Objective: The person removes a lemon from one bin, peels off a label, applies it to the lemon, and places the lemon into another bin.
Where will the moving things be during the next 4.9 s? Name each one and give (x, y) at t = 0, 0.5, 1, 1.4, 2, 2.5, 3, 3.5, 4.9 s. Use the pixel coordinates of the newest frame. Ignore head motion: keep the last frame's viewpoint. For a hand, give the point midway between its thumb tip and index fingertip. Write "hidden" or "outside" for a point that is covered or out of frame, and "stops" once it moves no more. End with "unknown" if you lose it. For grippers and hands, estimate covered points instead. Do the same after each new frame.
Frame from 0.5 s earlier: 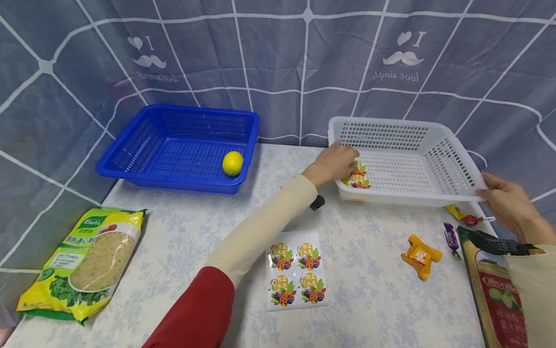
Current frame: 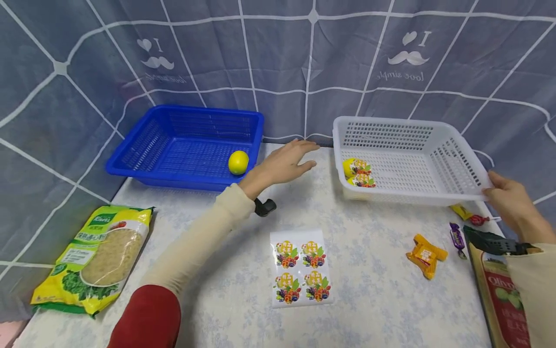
yellow lemon: (239, 162) (239, 162) (239, 162) (239, 162) (240, 158) (237, 154) (226, 137) (272, 156) (299, 180)
left hand: (315, 154) (249, 144) (234, 141) (237, 158) (236, 162) (234, 157) (228, 138) (274, 155) (291, 179)
right hand: (487, 176) (469, 162) (321, 147) (263, 155) (254, 159) (255, 160) (262, 158) (279, 151) (303, 178)

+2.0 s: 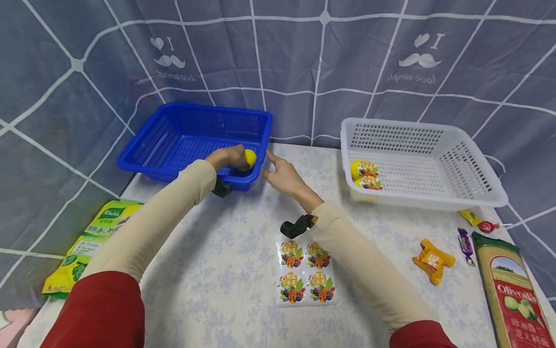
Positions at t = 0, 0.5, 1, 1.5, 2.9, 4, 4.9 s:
yellow lemon: (248, 158) (245, 154) (235, 136) (280, 157) (306, 181) (307, 188) (309, 193)
left hand: (244, 161) (242, 156) (236, 137) (282, 155) (298, 180) stops
right hand: (262, 159) (262, 159) (270, 158) (287, 152) (310, 178) (321, 209) (311, 237)

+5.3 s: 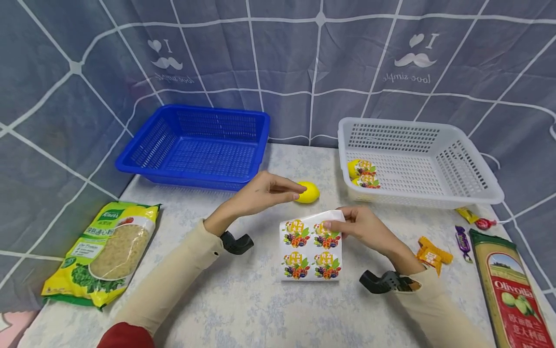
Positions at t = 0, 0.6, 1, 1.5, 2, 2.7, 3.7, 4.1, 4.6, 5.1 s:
yellow lemon: (306, 192) (306, 192) (306, 192) (306, 192) (306, 192) (305, 195) (304, 204) (305, 204) (306, 203) (311, 198)
white sheet of fruit stickers: (311, 247) (317, 230) (318, 233) (306, 262) stops
colorful fruit sticker: (296, 234) (303, 213) (306, 206) (305, 198) (303, 198) (303, 200) (306, 201) (308, 201) (308, 202) (313, 196)
right hand: (323, 226) (332, 209) (331, 211) (312, 234) (313, 196) (299, 198) (299, 202) (299, 202) (299, 202) (305, 195)

